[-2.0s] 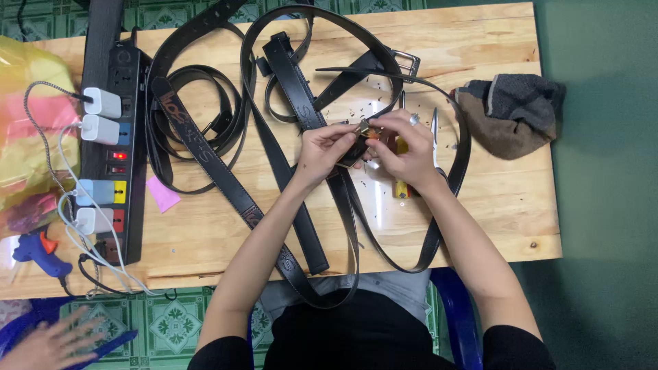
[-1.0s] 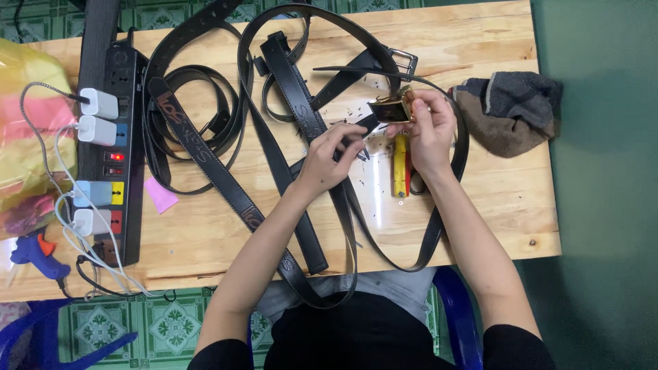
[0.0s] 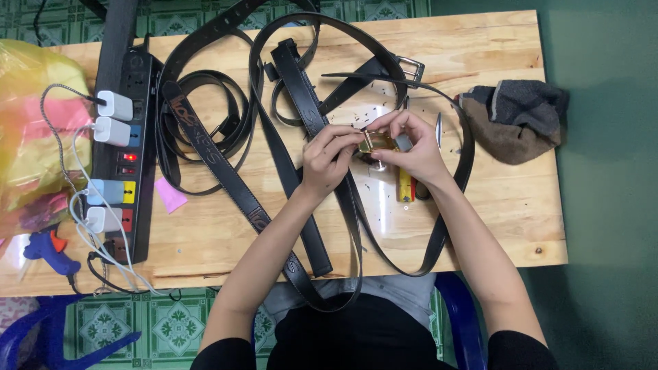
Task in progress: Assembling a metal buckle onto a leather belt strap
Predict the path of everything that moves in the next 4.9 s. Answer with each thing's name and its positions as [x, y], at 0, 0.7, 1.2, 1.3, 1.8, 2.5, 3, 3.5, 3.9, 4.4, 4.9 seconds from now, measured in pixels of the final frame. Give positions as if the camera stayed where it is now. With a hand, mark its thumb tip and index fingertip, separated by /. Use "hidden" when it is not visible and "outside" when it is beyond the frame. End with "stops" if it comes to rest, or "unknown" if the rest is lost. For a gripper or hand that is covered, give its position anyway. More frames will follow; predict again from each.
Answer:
gold metal belt buckle: [378, 141] [376, 140] [383, 139] [381, 138] [381, 137] [365, 130] [363, 134] [365, 132] [364, 137] stops
black leather belt strap without buckle: [303, 16] [303, 17] [302, 16] [301, 16] [298, 16] [289, 19] stops
left hand: [358, 136]/[366, 135] [354, 133]/[362, 132] [374, 149]/[372, 129] [373, 148]/[369, 128] [371, 147]/[370, 128] [346, 133]/[341, 117] [364, 148]/[349, 113] [360, 145]/[342, 109] [367, 153]/[348, 111] [354, 141]/[326, 97] [362, 149]/[344, 110]
right hand: [369, 157]/[394, 139] [370, 152]/[387, 132] [371, 152]/[385, 131] [370, 151]/[383, 130] [369, 154]/[382, 124] [369, 144]/[380, 119] [371, 145]/[382, 122] [377, 141]/[391, 116] [371, 149]/[383, 123] [365, 152]/[375, 124] [365, 151]/[375, 127]

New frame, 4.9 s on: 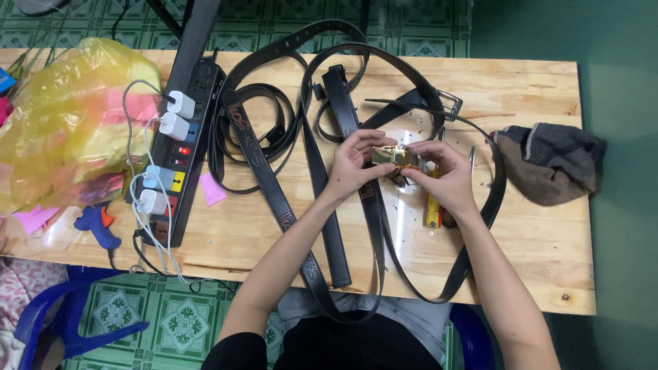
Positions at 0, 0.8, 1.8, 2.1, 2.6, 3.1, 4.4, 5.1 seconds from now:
gold metal belt buckle: [396, 157] [387, 145] [390, 153] [391, 158] [390, 158] [389, 159] [393, 165] [391, 158]
left hand: [398, 169]/[385, 132] [390, 155]/[382, 123] [391, 160]/[390, 131] [393, 161]/[394, 137] [394, 162]/[394, 137] [395, 168]/[399, 139] [394, 179]/[405, 142] [397, 169]/[393, 141]
right hand: [400, 171]/[413, 150] [393, 173]/[403, 157] [393, 178]/[398, 165] [401, 172]/[401, 160] [399, 178]/[404, 171] [397, 177]/[403, 170] [399, 184]/[413, 180] [406, 164]/[399, 147]

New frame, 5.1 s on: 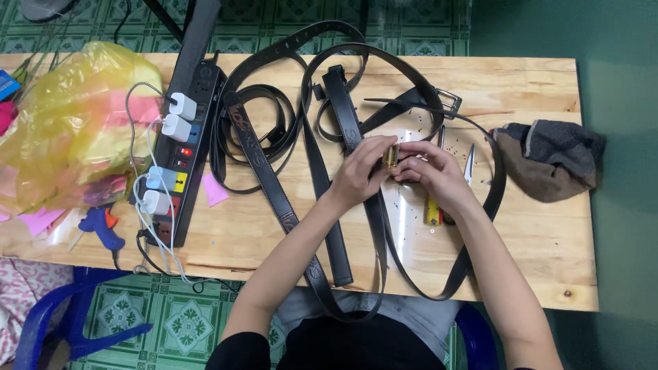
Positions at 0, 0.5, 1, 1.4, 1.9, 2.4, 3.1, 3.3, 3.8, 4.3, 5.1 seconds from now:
gold metal belt buckle: [392, 157] [391, 160] [396, 149] [396, 149] [390, 157] [387, 162] [383, 163] [386, 162] [402, 162] [384, 157] [406, 134]
left hand: [398, 168]/[394, 140] [399, 171]/[391, 148] [400, 159]/[387, 132] [400, 162]/[384, 126] [404, 169]/[397, 144] [407, 169]/[397, 153] [407, 171]/[397, 153] [407, 173]/[399, 153] [406, 169]/[416, 156] [392, 162]/[379, 119] [393, 162]/[395, 136]
right hand: [407, 163]/[400, 146] [406, 163]/[405, 146] [418, 157]/[418, 146] [419, 155]/[420, 144] [412, 158]/[418, 141] [402, 160]/[415, 150] [399, 167]/[411, 151] [400, 168]/[414, 150] [398, 172]/[405, 144] [403, 170]/[406, 151] [421, 155]/[428, 143]

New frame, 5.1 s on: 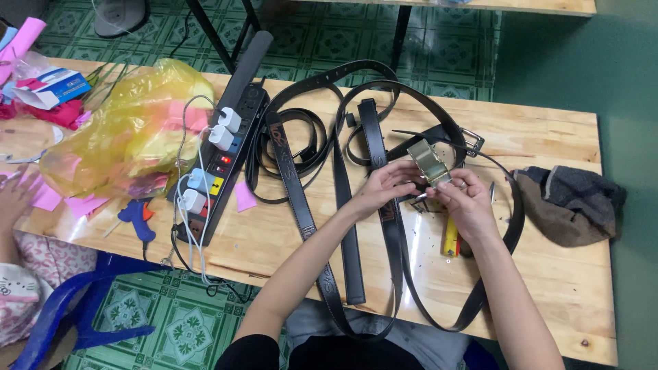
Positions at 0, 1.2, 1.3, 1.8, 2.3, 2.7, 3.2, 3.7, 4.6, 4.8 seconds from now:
gold metal belt buckle: [429, 163] [416, 163] [420, 165] [423, 176] [428, 185] [433, 190] [429, 192] [443, 183] [454, 178] [459, 184]
left hand: [415, 187]/[419, 164] [412, 180]/[405, 155] [414, 183]/[409, 157] [411, 178]/[416, 167] [418, 184]/[425, 173] [421, 188]/[429, 179] [413, 185]/[422, 170] stops
right hand: [442, 184]/[449, 174] [438, 180]/[440, 169] [431, 186]/[439, 167] [423, 192]/[431, 170] [427, 189]/[435, 168] [439, 183]/[443, 169] [445, 182]/[445, 175] [465, 178]/[460, 175] [454, 178]/[459, 178] [465, 176]/[472, 169]

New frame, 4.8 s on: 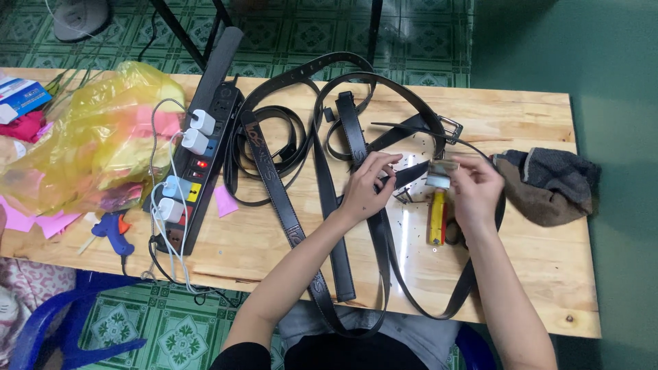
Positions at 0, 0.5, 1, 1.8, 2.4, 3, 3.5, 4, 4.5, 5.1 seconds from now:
gold metal belt buckle: [441, 173] [427, 176] [411, 183] [402, 184] [406, 181] [405, 182] [405, 182] [397, 179] stops
left hand: [392, 178]/[401, 157] [393, 177]/[401, 157] [401, 180]/[403, 174] [414, 200]/[410, 165] [414, 195]/[410, 168] [412, 195]/[410, 168] [411, 195]/[409, 168] [400, 185]/[391, 154] [398, 180]/[385, 153] [395, 175]/[394, 163]
right hand: [447, 165]/[453, 157] [442, 174]/[446, 167] [416, 182]/[419, 175] [420, 179]/[418, 180] [426, 176]/[421, 181] [417, 180]/[416, 187] [422, 178]/[418, 184] [407, 183]/[410, 183] [391, 196]/[406, 173] [411, 183]/[410, 171]

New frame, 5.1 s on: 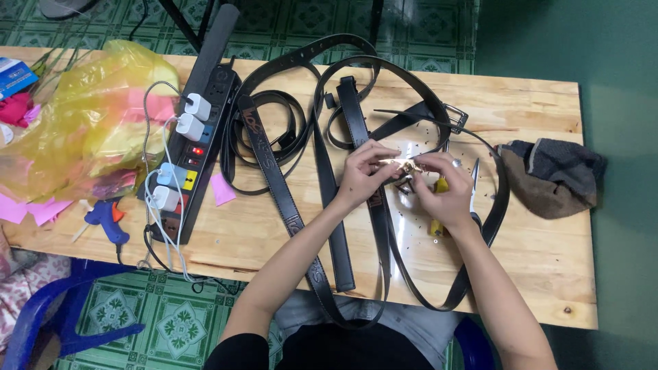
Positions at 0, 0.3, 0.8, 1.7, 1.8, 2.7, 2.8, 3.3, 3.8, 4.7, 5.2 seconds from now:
black leather belt strap without buckle: [360, 61] [360, 61] [368, 60] [374, 60] [373, 59] [372, 60] [371, 60] [369, 59] [368, 59] [362, 61] [363, 58]
left hand: [398, 163]/[398, 151] [412, 181]/[406, 152] [407, 172]/[404, 153] [410, 171]/[407, 155] [410, 169]/[409, 153] [403, 167]/[402, 150] [403, 167]/[402, 150] [407, 171]/[404, 153] [410, 180]/[409, 160] [406, 174]/[402, 153] [410, 181]/[407, 161]

